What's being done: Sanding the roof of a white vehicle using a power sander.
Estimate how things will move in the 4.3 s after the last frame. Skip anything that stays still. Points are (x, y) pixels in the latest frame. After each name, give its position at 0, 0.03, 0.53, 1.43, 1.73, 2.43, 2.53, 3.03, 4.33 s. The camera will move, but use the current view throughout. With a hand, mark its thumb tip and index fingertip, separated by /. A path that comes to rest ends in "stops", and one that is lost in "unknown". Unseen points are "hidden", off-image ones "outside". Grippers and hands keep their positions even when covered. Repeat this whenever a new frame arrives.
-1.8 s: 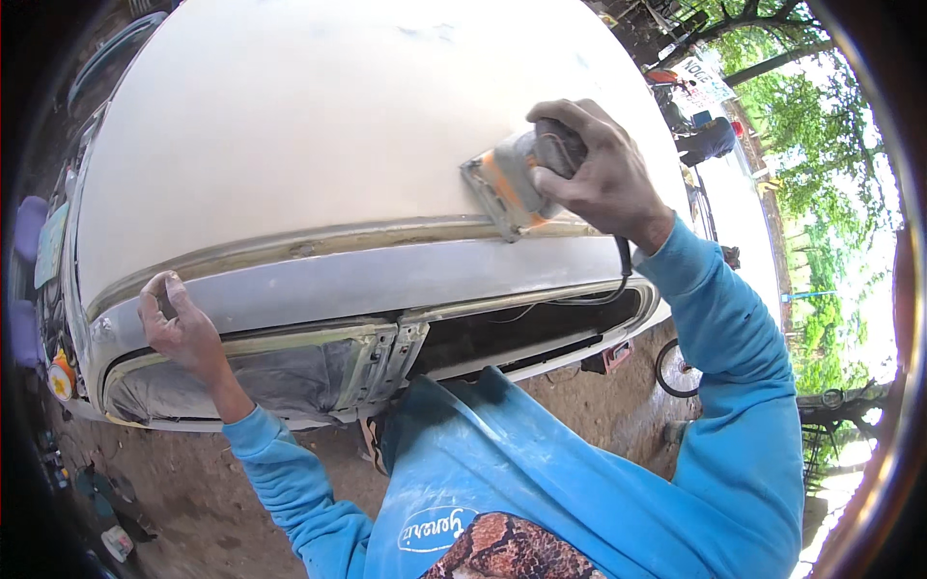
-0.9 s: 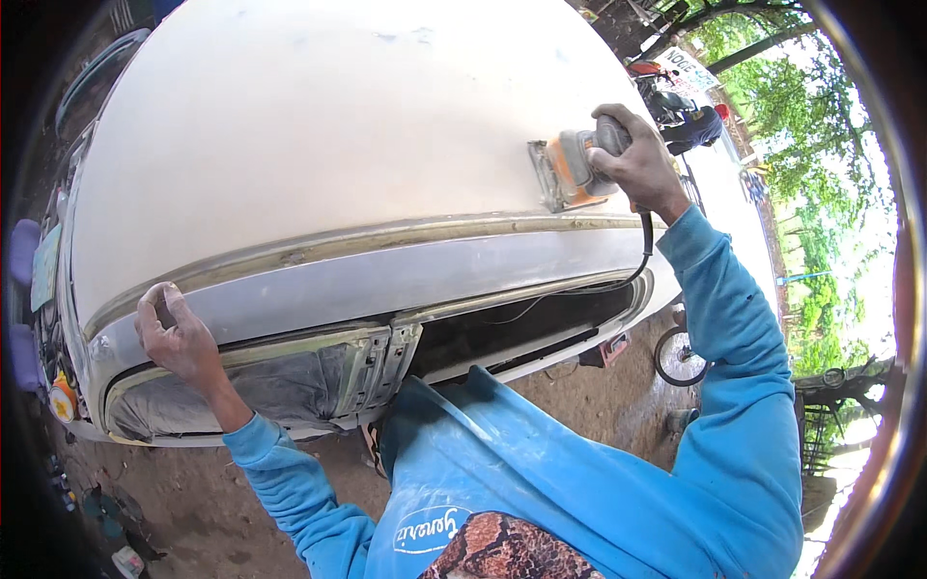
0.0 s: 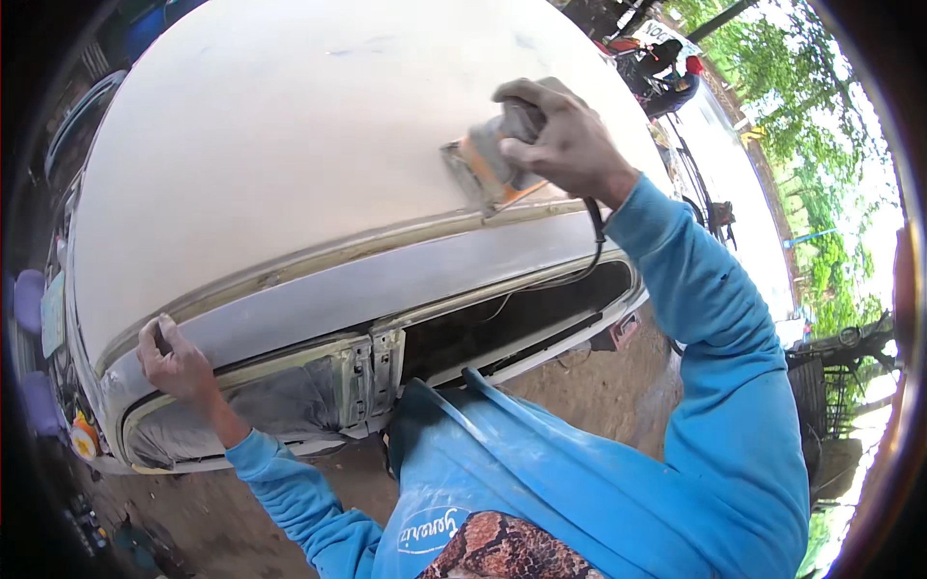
orange and gray corded power sander: (497, 159) (510, 157) (629, 158) (406, 170) (190, 256) (249, 98) (330, 59) (623, 113) (207, 34)
left hand: (160, 319)/(160, 317) (160, 319)/(159, 318) (152, 327)/(150, 329) (159, 322)/(155, 320) (149, 353)/(147, 341) (153, 337)/(144, 329) (153, 337)/(143, 328) (155, 347)/(143, 334) (168, 335)/(149, 329)
right hand: (501, 140)/(493, 97) (521, 140)/(513, 98) (646, 147)/(644, 123) (427, 159)/(395, 110) (175, 249)/(156, 220) (221, 83)/(217, 57) (314, 36)/(306, 13) (632, 79)/(639, 83) (197, 20)/(199, 18)

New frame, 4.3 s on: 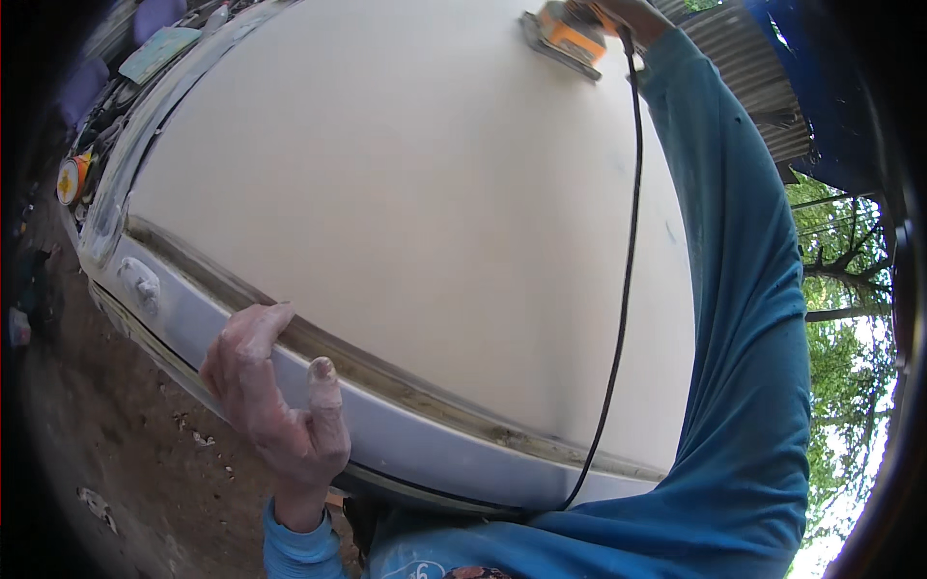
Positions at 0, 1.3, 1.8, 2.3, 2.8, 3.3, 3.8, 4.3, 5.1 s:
orange and gray corded power sander: (568, 35) (720, 202) (736, 267) (742, 317) (748, 299) (747, 288) (739, 267) (733, 283) (638, 330)
left hand: (319, 364)/(283, 311) (160, 318)/(158, 267) (140, 297)/(143, 259) (150, 295)/(154, 262) (255, 494)/(233, 453) outside/(440, 574) outside outside (647, 578)/(648, 578)
right hand: (581, 14)/(576, 11) (738, 180)/(740, 180) (754, 249)/(755, 243) (759, 302)/(766, 297) (767, 287)/(776, 270) (767, 276)/(772, 252) (762, 240)/(763, 235) (824, 218)/(781, 209) (678, 277)/(675, 276)

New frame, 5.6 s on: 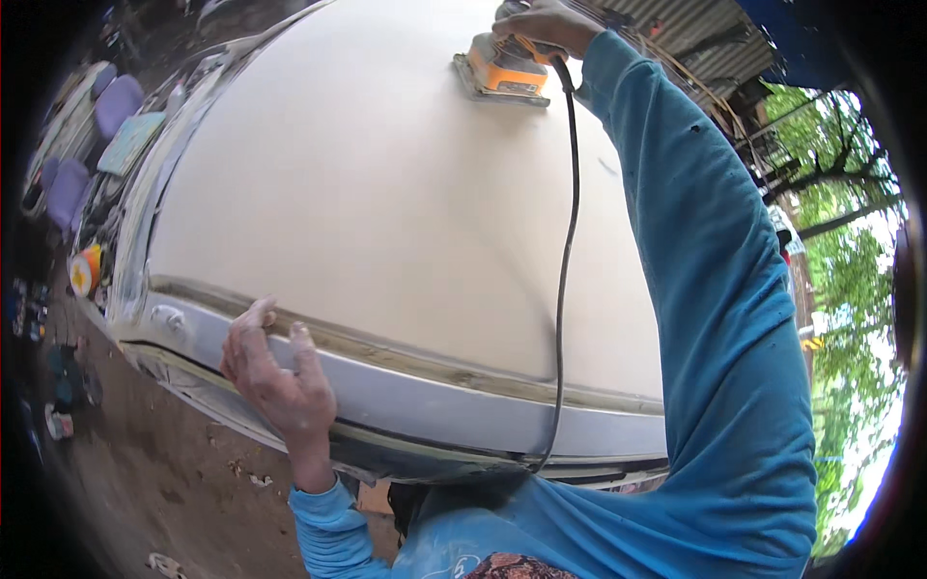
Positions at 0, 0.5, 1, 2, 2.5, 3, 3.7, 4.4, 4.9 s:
orange and gray corded power sander: (505, 65) (659, 148) (725, 238) (734, 289) (661, 190) (465, 87) (199, 162) (482, 128) (701, 245)
left hand: (297, 332)/(271, 302) (251, 325)/(242, 299) (216, 310)/(207, 286) (201, 264)/(195, 250) (262, 303)/(248, 286) (318, 323)/(292, 303) (323, 327)/(301, 301) (269, 312)/(262, 288) (227, 286)/(223, 264)
right hand: (504, 35)/(502, 14) (665, 122)/(670, 105) (736, 218)/(742, 204) (743, 275)/(749, 258) (665, 160)/(670, 144) (435, 47)/(458, 22) (156, 152)/(175, 116) (473, 86)/(486, 55) (715, 224)/(720, 199)

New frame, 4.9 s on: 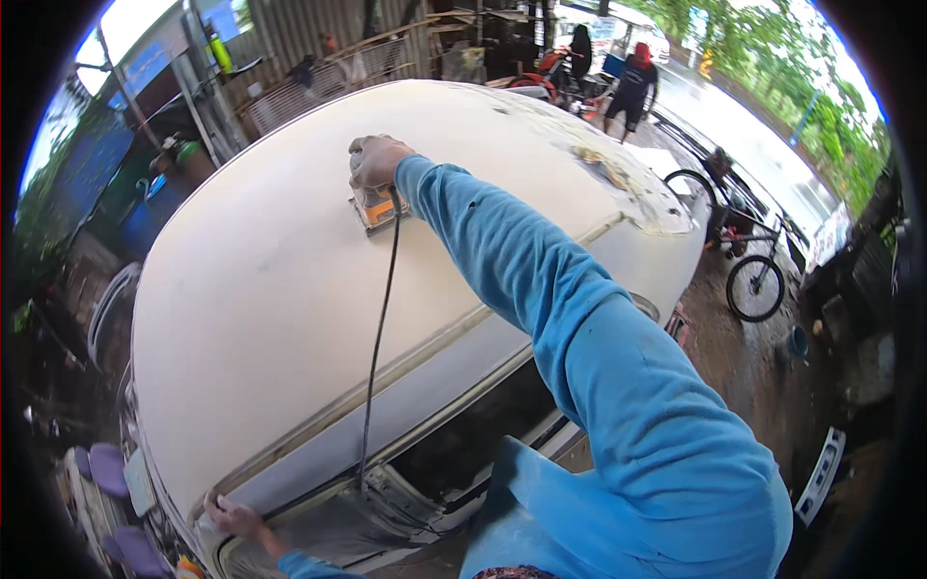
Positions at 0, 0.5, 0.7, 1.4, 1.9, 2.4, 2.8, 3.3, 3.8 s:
orange and gray corded power sander: (377, 200) (541, 165) (577, 174) (453, 203) (258, 326) (183, 423) (177, 435) (250, 348) (387, 240)
left hand: (216, 499)/(209, 492) (207, 499)/(202, 494) (203, 493)/(197, 489) (216, 491)/(210, 485) (226, 482)/(220, 477) (162, 429)/(145, 419) (155, 430)/(131, 413) (230, 328)/(203, 297) (384, 207)/(356, 175)
right hand: (354, 184)/(354, 156) (526, 146)/(528, 139) (567, 152)/(574, 140) (433, 184)/(427, 153) (228, 321)/(221, 283) (145, 416)/(144, 393) (357, 355)/(344, 336) (559, 264)/(558, 260) (574, 254)/(574, 249)

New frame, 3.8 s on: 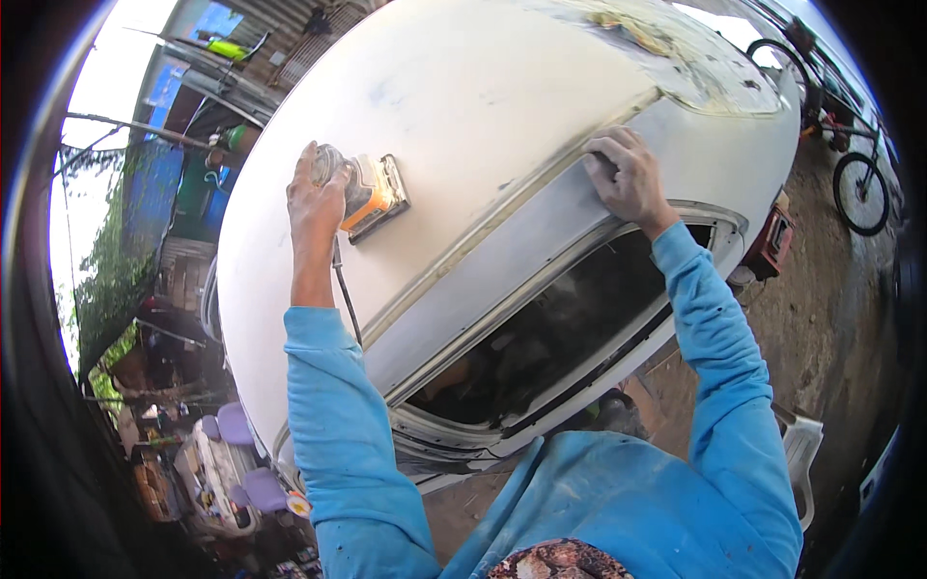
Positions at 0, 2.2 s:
orange and gray corded power sander: (364, 193) (282, 341)
left hand: (344, 165)/(313, 142) (258, 330)/(231, 322)
right hand: (595, 156)/(594, 149) (615, 131)/(610, 127)

